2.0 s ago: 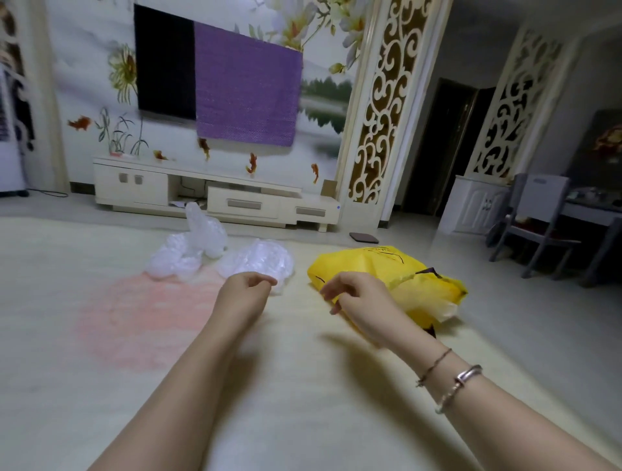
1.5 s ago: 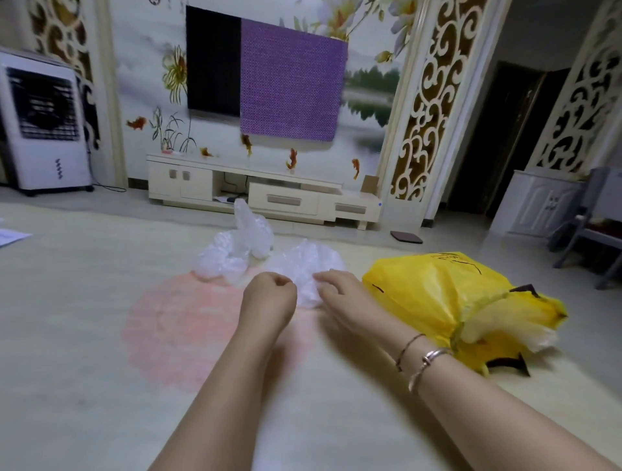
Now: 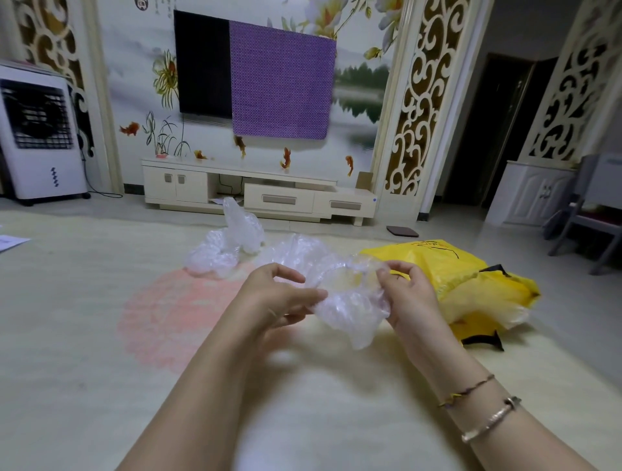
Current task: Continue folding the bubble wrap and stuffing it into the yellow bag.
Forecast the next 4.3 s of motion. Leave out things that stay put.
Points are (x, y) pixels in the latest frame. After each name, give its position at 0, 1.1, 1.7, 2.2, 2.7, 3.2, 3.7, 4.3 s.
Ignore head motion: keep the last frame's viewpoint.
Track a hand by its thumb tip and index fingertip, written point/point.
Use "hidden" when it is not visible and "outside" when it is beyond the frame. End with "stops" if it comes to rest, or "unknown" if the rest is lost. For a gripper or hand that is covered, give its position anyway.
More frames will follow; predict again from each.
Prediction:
clear crinkled plastic cover: (350, 299) (336, 293) (326, 335) (315, 334) (318, 334) (321, 329) (322, 323) (315, 328)
left hand: (329, 295)/(306, 282) (291, 256)/(289, 276) (281, 295)/(267, 281) (312, 349)/(295, 297) (319, 327)/(310, 291) (307, 348)/(302, 325) (291, 297)/(285, 328) (275, 299)/(254, 296)
right hand: (376, 269)/(378, 263) (371, 275)/(364, 278) (362, 297)/(367, 286) (328, 347)/(332, 302) (326, 351)/(328, 301) (349, 321)/(353, 330) (355, 307)/(361, 337) (349, 311)/(362, 305)

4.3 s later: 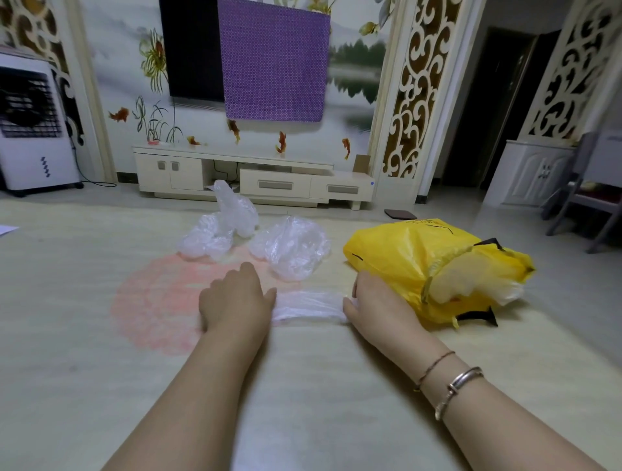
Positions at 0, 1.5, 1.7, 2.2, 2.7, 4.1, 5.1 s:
clear crinkled plastic cover: (309, 307) (309, 318) (312, 321) (310, 320) (309, 297) (313, 303) (458, 319)
left hand: (269, 280)/(248, 278) (283, 288)/(287, 267) (302, 309)/(306, 298) (301, 322)/(304, 310) (301, 302)/(283, 302) (295, 302)/(299, 305) (448, 280)/(428, 299)
right hand: (344, 290)/(357, 284) (311, 331)/(304, 308) (316, 320)/(312, 306) (327, 324)/(313, 309) (322, 294)/(334, 303) (320, 290)/(328, 287) (479, 320)/(485, 298)

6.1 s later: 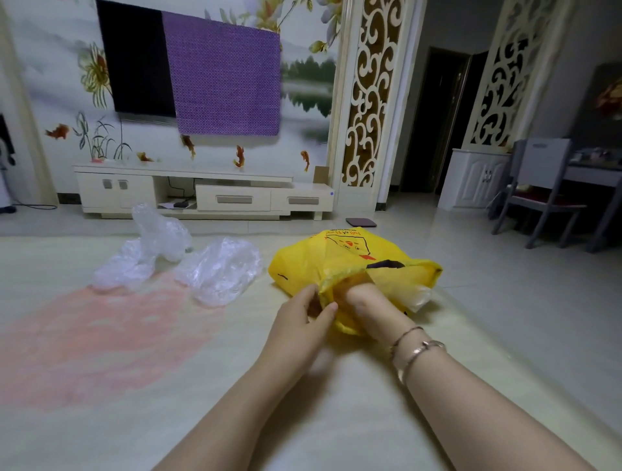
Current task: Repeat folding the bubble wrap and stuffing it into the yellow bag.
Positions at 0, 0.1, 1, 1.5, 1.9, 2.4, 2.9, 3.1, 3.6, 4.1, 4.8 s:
clear crinkled plastic cover: (224, 271) (224, 271) (224, 271) (218, 277) (225, 296) (224, 303) (238, 347) (210, 331) (215, 314) (218, 323) (221, 342)
left hand: (340, 301)/(324, 314) (339, 305)/(326, 314) (176, 306)/(187, 300) (175, 299)/(173, 280) (211, 299)/(209, 296) (179, 292)/(165, 304) (205, 294)/(212, 305) (173, 273)/(155, 294) (142, 277)/(138, 303) (153, 295)/(149, 313) (203, 359)/(201, 307)
right hand: (330, 294)/(324, 292) (337, 302)/(329, 284) (240, 283)/(218, 275) (234, 275)/(217, 268) (203, 317)/(199, 294) (265, 270)/(258, 277) (234, 278)/(232, 298) (216, 312)/(220, 332) (243, 281)/(240, 301) (253, 300)/(258, 319) (225, 352)/(245, 305)

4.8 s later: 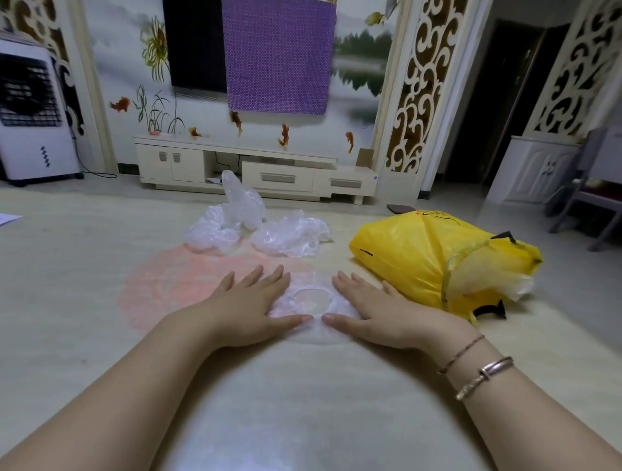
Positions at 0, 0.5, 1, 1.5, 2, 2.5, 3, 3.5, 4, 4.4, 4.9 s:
clear crinkled plastic cover: (313, 306) (319, 305) (310, 299) (316, 289) (300, 294) (315, 312) (301, 300) (302, 308) (302, 308) (306, 284) (300, 285)
left hand: (309, 318)/(292, 271) (306, 296)/(306, 287) (320, 324)/(299, 289) (279, 267)/(272, 286) (249, 269)/(250, 259) (331, 281)/(326, 271) (274, 292)/(271, 267) (285, 285)/(299, 280) (285, 310)/(302, 304) (308, 316)/(304, 296) (292, 291)/(285, 283)
right hand: (324, 315)/(333, 274) (324, 327)/(320, 285) (336, 297)/(333, 298) (347, 271)/(353, 293) (335, 280)/(348, 277) (344, 263)/(347, 273) (338, 302)/(315, 270) (328, 329)/(292, 310) (317, 324)/(309, 292) (318, 287)/(324, 296) (315, 287)/(318, 275)

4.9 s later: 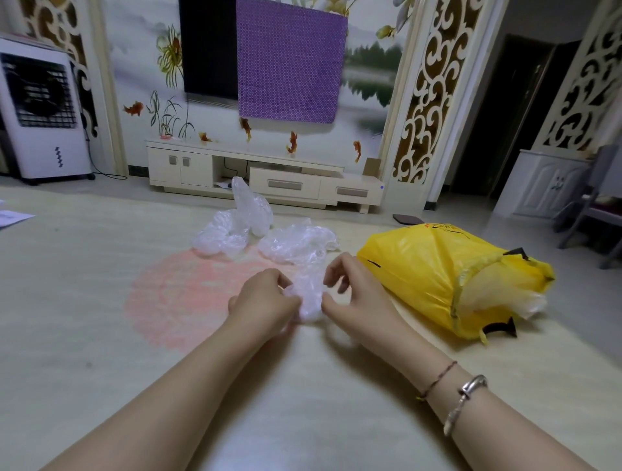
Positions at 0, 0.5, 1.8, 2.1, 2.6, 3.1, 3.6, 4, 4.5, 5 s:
clear crinkled plastic cover: (307, 295) (312, 301) (313, 305) (321, 298) (381, 287) (485, 306) hidden hidden hidden hidden
left hand: (298, 300)/(292, 292) (305, 300)/(284, 276) (280, 298)/(290, 300) (312, 258)/(292, 270) (375, 274)/(368, 256) (459, 303)/(442, 308) (453, 306)/(441, 310) (394, 301)/(392, 300) (264, 277)/(268, 278) (273, 267)/(270, 262)
right hand: (322, 297)/(326, 285) (314, 317)/(301, 300) (316, 293)/(328, 282) (324, 286)/(335, 286) (409, 286)/(404, 284) (502, 320)/(490, 309) (459, 318)/(424, 306) (509, 310)/(485, 315) (313, 255)/(302, 250) (325, 250)/(305, 244)

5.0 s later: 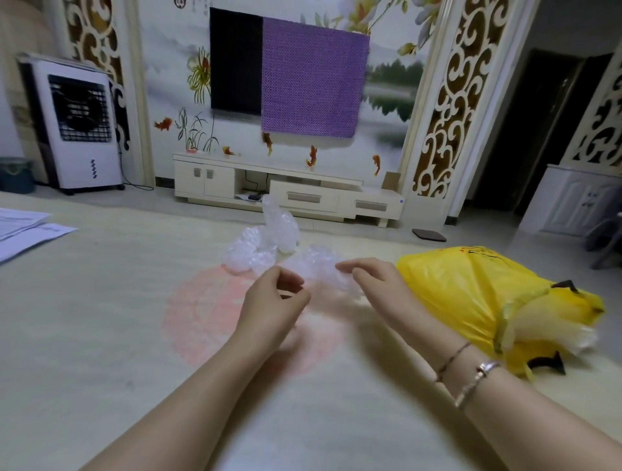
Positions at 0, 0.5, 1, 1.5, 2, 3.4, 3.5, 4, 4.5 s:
clear crinkled plastic cover: (326, 269) (348, 298) (351, 315) (363, 304) (360, 337) (340, 349) (341, 350) (354, 351) (365, 347)
left hand: (305, 288)/(303, 283) (335, 300)/(331, 298) (349, 302)/(348, 304) (321, 295)/(323, 295) (338, 294)/(340, 300) (348, 372)/(327, 307) (346, 380)/(328, 308) (336, 355)/(336, 333) (356, 370)/(350, 308)
right hand: (356, 272)/(336, 265) (360, 304)/(351, 292) (346, 307)/(343, 302) (408, 277)/(399, 279) (367, 275)/(370, 299) (358, 347)/(353, 309) (362, 348)/(359, 310) (371, 344)/(363, 326) (395, 348)/(380, 319)

